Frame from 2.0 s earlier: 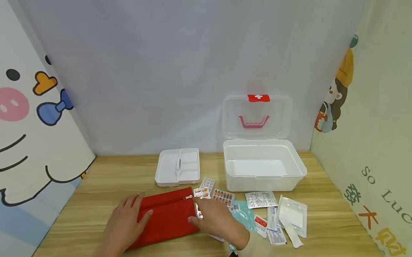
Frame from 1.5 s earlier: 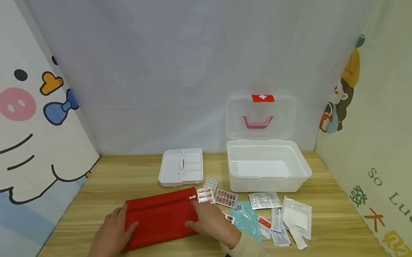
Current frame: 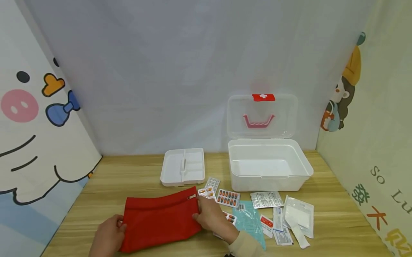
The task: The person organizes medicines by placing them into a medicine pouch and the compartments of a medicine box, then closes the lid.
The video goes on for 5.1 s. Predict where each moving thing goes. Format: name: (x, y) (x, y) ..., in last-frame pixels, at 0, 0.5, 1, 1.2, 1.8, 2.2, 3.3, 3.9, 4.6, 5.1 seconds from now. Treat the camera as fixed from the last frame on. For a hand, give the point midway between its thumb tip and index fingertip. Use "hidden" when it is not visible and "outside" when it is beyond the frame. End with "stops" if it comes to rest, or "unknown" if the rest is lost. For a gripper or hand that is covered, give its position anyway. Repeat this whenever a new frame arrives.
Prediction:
red zippered medicine pouch: (161, 219) (163, 211) (175, 199) (181, 193) (198, 181) (210, 178) (218, 174) (221, 174) (221, 181) (216, 185)
left hand: (127, 216) (128, 206) (139, 191) (143, 185) (157, 174) (167, 174) (177, 176) (214, 167) (230, 165) (229, 169)
right hand: (193, 203) (198, 192) (210, 182) (216, 177) (229, 167) (242, 158) (250, 156) (238, 159) (232, 165) (231, 167)

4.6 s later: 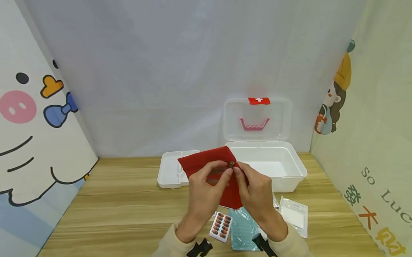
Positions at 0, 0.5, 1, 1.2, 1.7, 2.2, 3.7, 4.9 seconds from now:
red zippered medicine pouch: (218, 177) (213, 180) (224, 182) (224, 183) (221, 181) (221, 182) (229, 185) (236, 208)
left hand: (227, 166) (226, 169) (220, 169) (217, 170) (206, 170) (198, 172) (179, 176) (211, 200)
right hand: (228, 165) (227, 168) (229, 170) (229, 171) (236, 170) (239, 171) (256, 174) (237, 180)

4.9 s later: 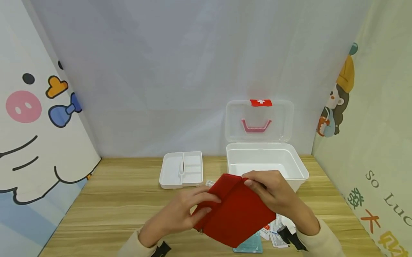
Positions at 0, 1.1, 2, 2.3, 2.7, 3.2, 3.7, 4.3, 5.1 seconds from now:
red zippered medicine pouch: (237, 209) (226, 180) (212, 179) (212, 179) (210, 175) (209, 172) (204, 175) (191, 172) (193, 172)
left hand: (213, 201) (211, 179) (209, 179) (206, 177) (200, 175) (191, 173) (191, 172) (183, 171) (183, 172)
right hand: (238, 181) (228, 173) (215, 176) (214, 177) (219, 173) (227, 170) (215, 171) (213, 175) (216, 213)

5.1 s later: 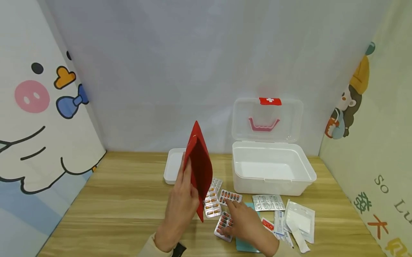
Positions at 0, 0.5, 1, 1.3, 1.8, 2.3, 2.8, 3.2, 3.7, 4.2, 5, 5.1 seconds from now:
red zippered medicine pouch: (199, 169) (199, 170) (198, 170) (198, 170) (202, 170) (206, 170) (209, 170) (210, 170) (213, 169) (217, 163) stops
blister pack of orange-and-green capsules: (225, 226) (224, 225) (226, 223) (229, 216) (232, 194) (227, 180) (222, 176) (218, 174) (218, 169) hidden hidden hidden
left hand: (189, 169) (190, 169) (189, 168) (189, 168) (192, 168) (197, 168) (203, 168) (205, 169) (207, 169) (212, 169) stops
right hand: (220, 211) (221, 217) (222, 211) (225, 201) (229, 182) (224, 167) (216, 164) (215, 164) (215, 160) (213, 161) (210, 163) (210, 163)

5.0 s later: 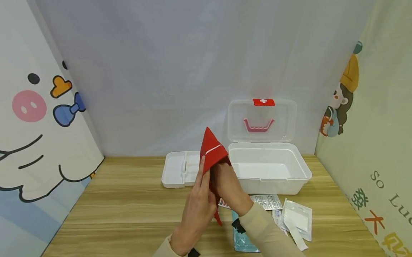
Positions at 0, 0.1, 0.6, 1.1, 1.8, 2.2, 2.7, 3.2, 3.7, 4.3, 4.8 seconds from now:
red zippered medicine pouch: (212, 163) (212, 163) (209, 165) (201, 172) (192, 172) stops
blister pack of yellow-orange capsules: (201, 204) (201, 204) (201, 204) (201, 204) (201, 204) (201, 204) (193, 199) (195, 201) (197, 203) (203, 201) (205, 196)
left hand: (207, 173) (207, 173) (202, 171) (194, 170) (184, 171) stops
right hand: (206, 165) (205, 165) (202, 165) (207, 164) (209, 185) (204, 196) (204, 200) (206, 193) (209, 194) (211, 191) (217, 181)

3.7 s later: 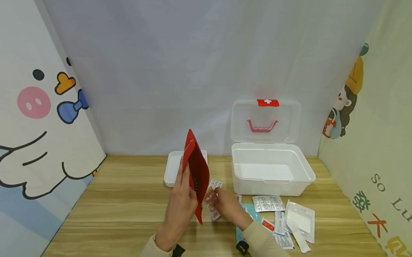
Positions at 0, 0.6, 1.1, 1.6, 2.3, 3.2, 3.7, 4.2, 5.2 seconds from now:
red zippered medicine pouch: (196, 173) (196, 175) (197, 174) (199, 174) (203, 172) (209, 170) (212, 169) stops
blister pack of yellow-orange capsules: (212, 204) (216, 202) (220, 195) (228, 190) (236, 174) (220, 167) (218, 166) hidden hidden
left hand: (188, 172) (188, 172) (188, 172) (190, 171) (194, 169) (203, 168) (207, 169) stops
right hand: (212, 194) (214, 191) (220, 181) (227, 176) (234, 164) (216, 159) (214, 157) (213, 161) (210, 167)

